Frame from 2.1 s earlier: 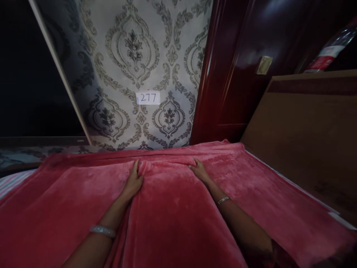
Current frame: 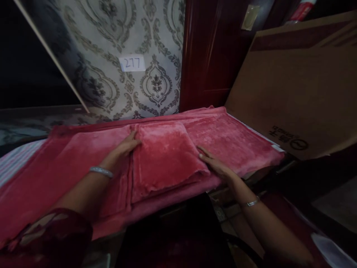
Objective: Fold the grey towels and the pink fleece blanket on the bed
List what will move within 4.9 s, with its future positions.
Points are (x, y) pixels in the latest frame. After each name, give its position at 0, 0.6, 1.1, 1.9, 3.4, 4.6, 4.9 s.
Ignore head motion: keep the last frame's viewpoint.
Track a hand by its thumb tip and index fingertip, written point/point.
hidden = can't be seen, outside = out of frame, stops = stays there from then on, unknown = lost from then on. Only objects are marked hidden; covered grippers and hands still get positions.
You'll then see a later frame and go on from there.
left hand: (143, 141)/(139, 130) (141, 177)/(136, 156) (137, 182)/(138, 159) (147, 179)/(148, 167) (157, 133)/(154, 128) (149, 146)/(148, 139) (143, 181)/(147, 165)
right hand: (198, 155)/(194, 146) (193, 161)/(192, 146) (192, 170)/(192, 148) (175, 185)/(172, 165) (179, 188)/(174, 170) (172, 163)/(171, 151) (173, 164)/(171, 152)

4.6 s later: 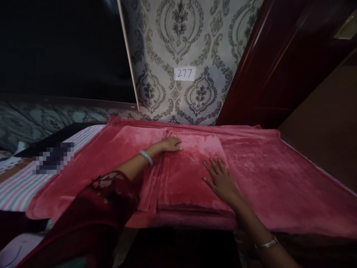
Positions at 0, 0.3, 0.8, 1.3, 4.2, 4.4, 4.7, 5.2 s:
small pink fleece blanket: (167, 170) (167, 170) (167, 170) (167, 170) (167, 170) (174, 168) (180, 172) (167, 170)
left hand: (182, 151)/(182, 144) (173, 185)/(178, 170) (155, 192)/(162, 181) (167, 186)/(168, 168) (217, 135)/(211, 134) (217, 132)/(212, 133) (215, 133)/(212, 136) (201, 133)/(199, 128)
right hand: (203, 176)/(203, 163) (203, 177)/(203, 163) (199, 180)/(197, 167) (210, 188)/(205, 175) (234, 199)/(225, 181) (233, 201)/(230, 184) (231, 206)/(232, 189) (241, 212)/(238, 192)

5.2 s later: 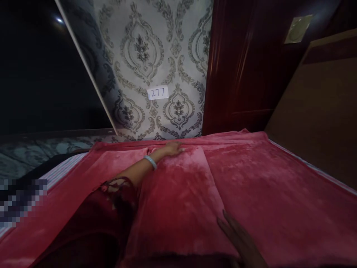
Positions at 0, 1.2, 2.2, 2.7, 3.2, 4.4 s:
small pink fleece blanket: (153, 197) (153, 197) (153, 197) (153, 197) (146, 198) (139, 198)
left hand: (184, 149)/(183, 143) (161, 199)/(160, 176) (147, 172)/(146, 162) unknown
right hand: (233, 248)/(223, 222) (174, 173)/(175, 160) (175, 177)/(176, 165) (173, 171)/(175, 163) (123, 169)/(120, 164) (105, 139)/(100, 141)

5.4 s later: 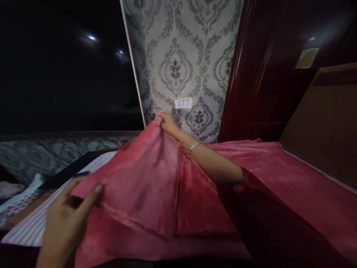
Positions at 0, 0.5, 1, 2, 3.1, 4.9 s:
small pink fleece blanket: (170, 186) (175, 190) (167, 196) (160, 192) (157, 198) (208, 186)
right hand: (163, 125)/(155, 121) (168, 150)/(168, 151) (148, 157)/(146, 155) (135, 158)/(139, 157) (135, 153)/(130, 155) (234, 161)/(232, 165)

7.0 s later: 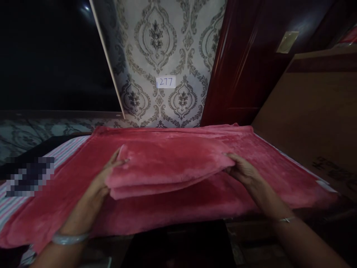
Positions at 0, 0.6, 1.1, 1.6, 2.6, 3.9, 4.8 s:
small pink fleece blanket: (170, 164) (172, 137) (169, 163) (171, 160) (169, 162) (176, 166) (171, 163)
right hand: (222, 155)/(224, 154) (231, 146)/(229, 140) (218, 177)/(218, 175) (223, 163)/(227, 170) (218, 181)/(220, 185) (225, 184)/(226, 188) (222, 182)/(222, 177)

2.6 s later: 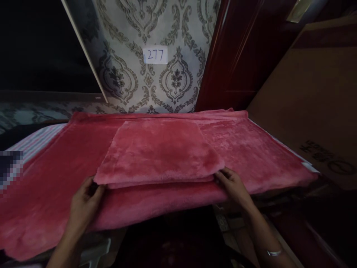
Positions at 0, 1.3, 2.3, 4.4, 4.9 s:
small pink fleece blanket: (160, 153) (169, 157) (163, 153) (164, 155) (163, 150)
left hand: (106, 181)/(103, 179) (101, 184)/(106, 187) (110, 182)/(106, 167) unknown
right hand: (214, 170)/(214, 174) (218, 172)/(219, 175) (217, 171)/(216, 165) (190, 126)/(191, 122) (207, 148)/(206, 140)

